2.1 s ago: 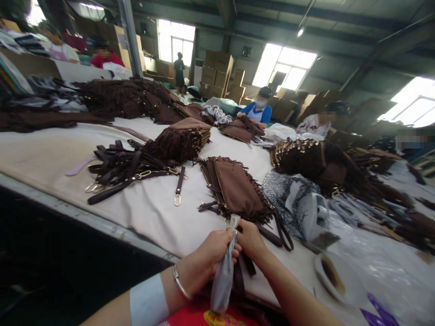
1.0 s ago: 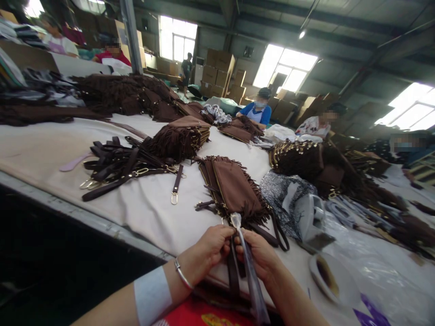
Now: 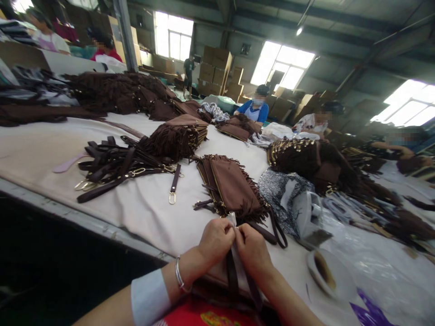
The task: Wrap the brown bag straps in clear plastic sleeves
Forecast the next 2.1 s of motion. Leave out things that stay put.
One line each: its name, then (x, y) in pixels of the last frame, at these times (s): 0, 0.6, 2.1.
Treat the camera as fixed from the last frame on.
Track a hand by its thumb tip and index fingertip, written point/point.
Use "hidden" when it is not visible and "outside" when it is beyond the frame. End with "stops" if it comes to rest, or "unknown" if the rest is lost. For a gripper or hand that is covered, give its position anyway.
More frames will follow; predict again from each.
brown strap in a clear plastic sleeve: (249, 277) (244, 274) (282, 268)
left hand: (231, 229)/(233, 238) (244, 219)/(241, 228) (238, 211)/(239, 210)
right hand: (235, 230)/(235, 236) (237, 226)/(236, 238) (275, 236)/(268, 236)

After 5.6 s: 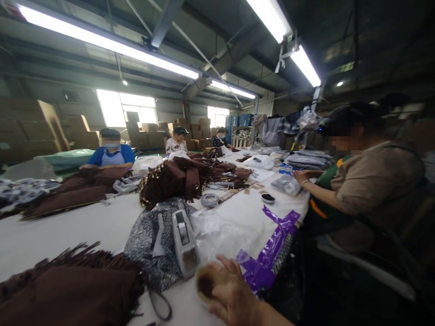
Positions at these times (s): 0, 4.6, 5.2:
right hand: (211, 312)/(211, 298) (226, 247)/(226, 238) (231, 245)/(232, 242)

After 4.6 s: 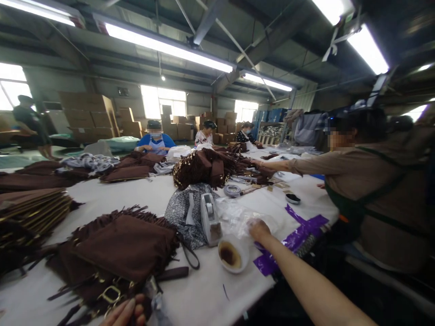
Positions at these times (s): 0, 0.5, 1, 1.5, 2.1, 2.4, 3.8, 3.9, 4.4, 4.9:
brown strap in a clear plastic sleeve: (159, 308) (159, 308) (159, 308) (159, 308) outside outside outside outside outside outside
small clear plastic wrap piece: (246, 223) (246, 227) (252, 221) (250, 236) (138, 315) outside outside outside outside outside
right hand: (246, 230)/(246, 223) (250, 230)/(251, 228) (249, 227)/(252, 223) (252, 237)/(254, 246) (139, 315)/(140, 319) outside outside outside outside outside

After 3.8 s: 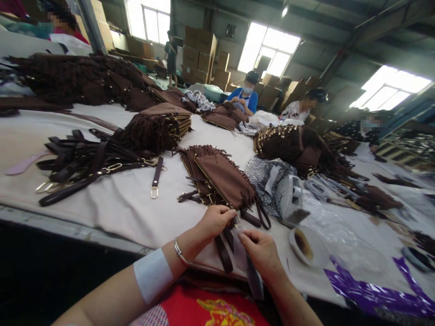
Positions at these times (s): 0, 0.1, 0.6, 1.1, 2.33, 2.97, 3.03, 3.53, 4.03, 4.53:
brown strap in a clear plastic sleeve: (251, 270) (251, 270) (251, 271) (251, 272) (252, 275) (252, 280) (252, 281) (252, 274) (251, 267) (251, 261)
small clear plastic wrap piece: (237, 237) (237, 237) (236, 236) (236, 236) (234, 236) (222, 226) (221, 225) (220, 223) (220, 219) (224, 206)
left hand: (237, 211)/(233, 222) (238, 212)/(231, 223) (240, 211)/(233, 222) (241, 210)/(238, 219) (232, 223)/(227, 228) (221, 215)/(220, 220) (220, 214)/(219, 219) (226, 214)/(226, 208) (227, 210)/(223, 218) (230, 206)/(223, 214)
right hand: (240, 233)/(236, 236) (239, 233)/(236, 236) (237, 232)/(235, 241) (238, 232)/(237, 242) (233, 217)/(232, 229) (224, 218)/(227, 227) (223, 218)/(226, 227) (222, 217)/(226, 226) (224, 214)/(225, 223) (237, 211)/(231, 206)

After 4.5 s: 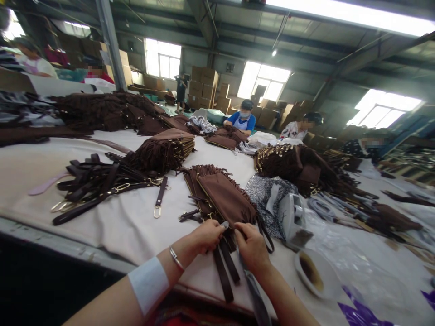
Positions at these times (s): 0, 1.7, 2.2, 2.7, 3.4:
small clear plastic wrap piece: (224, 225) (226, 230) (227, 230) (225, 229) (221, 234)
left hand: (231, 225)/(224, 234) (230, 228)/(226, 239) (231, 228)/(226, 240) (229, 230)/(224, 242) (220, 239)/(219, 242)
right hand: (237, 230)/(232, 225) (315, 224)/(312, 228) (311, 224)/(310, 231) (310, 240)/(309, 246) (221, 230)/(225, 242)

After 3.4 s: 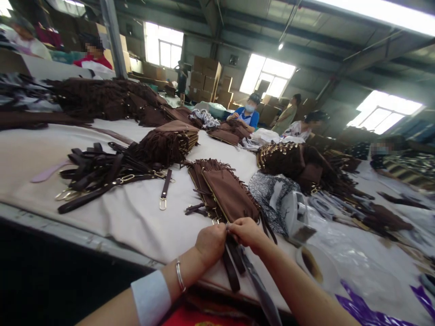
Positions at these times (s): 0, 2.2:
left hand: (226, 232)/(225, 235) (238, 233)/(231, 241)
right hand: (228, 224)/(232, 235) (232, 234)/(236, 244)

